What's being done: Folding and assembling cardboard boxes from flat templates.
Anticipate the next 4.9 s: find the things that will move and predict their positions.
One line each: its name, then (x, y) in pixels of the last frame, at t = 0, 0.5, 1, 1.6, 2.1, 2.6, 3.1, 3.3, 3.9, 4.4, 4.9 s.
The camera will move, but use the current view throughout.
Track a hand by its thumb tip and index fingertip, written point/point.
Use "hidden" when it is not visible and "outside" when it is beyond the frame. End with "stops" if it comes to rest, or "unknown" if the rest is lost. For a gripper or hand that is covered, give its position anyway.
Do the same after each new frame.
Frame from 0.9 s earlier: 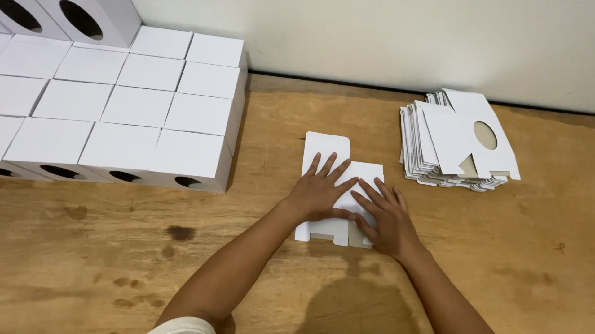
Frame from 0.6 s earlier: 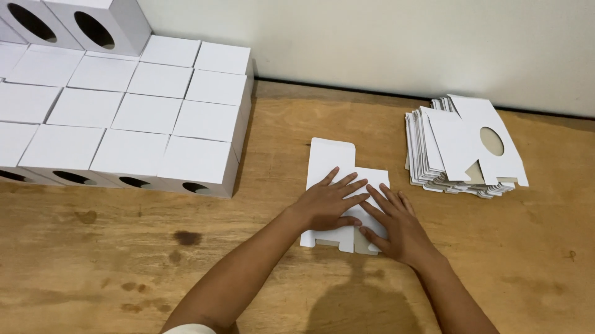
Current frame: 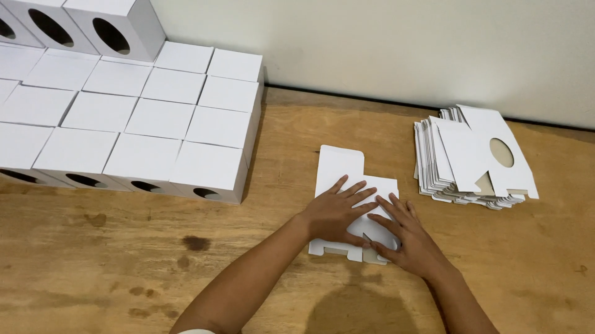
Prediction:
white cardboard box template with oval window: (353, 206) (365, 196) (367, 193) (359, 171) (374, 146) (371, 107) (353, 109) (354, 108) (368, 119) (394, 123) (412, 118)
left hand: (369, 249)/(379, 201) (379, 225)/(376, 196) (373, 243)/(383, 196) (371, 206)/(356, 169) (375, 152)/(335, 120) (367, 119)/(332, 84) (324, 105)/(301, 91) (332, 107)/(305, 97) (351, 124)/(326, 111) (360, 129)/(341, 120) (378, 135)/(376, 127)
right hand: (372, 245)/(368, 215) (392, 223)/(391, 209) (393, 222)/(397, 209) (399, 228)/(422, 198) (385, 205)/(435, 161) (392, 186)/(433, 113) (362, 189)/(365, 169) (363, 189)/(366, 173) (388, 196)/(382, 172) (401, 179)/(445, 129) (419, 175)/(483, 119)

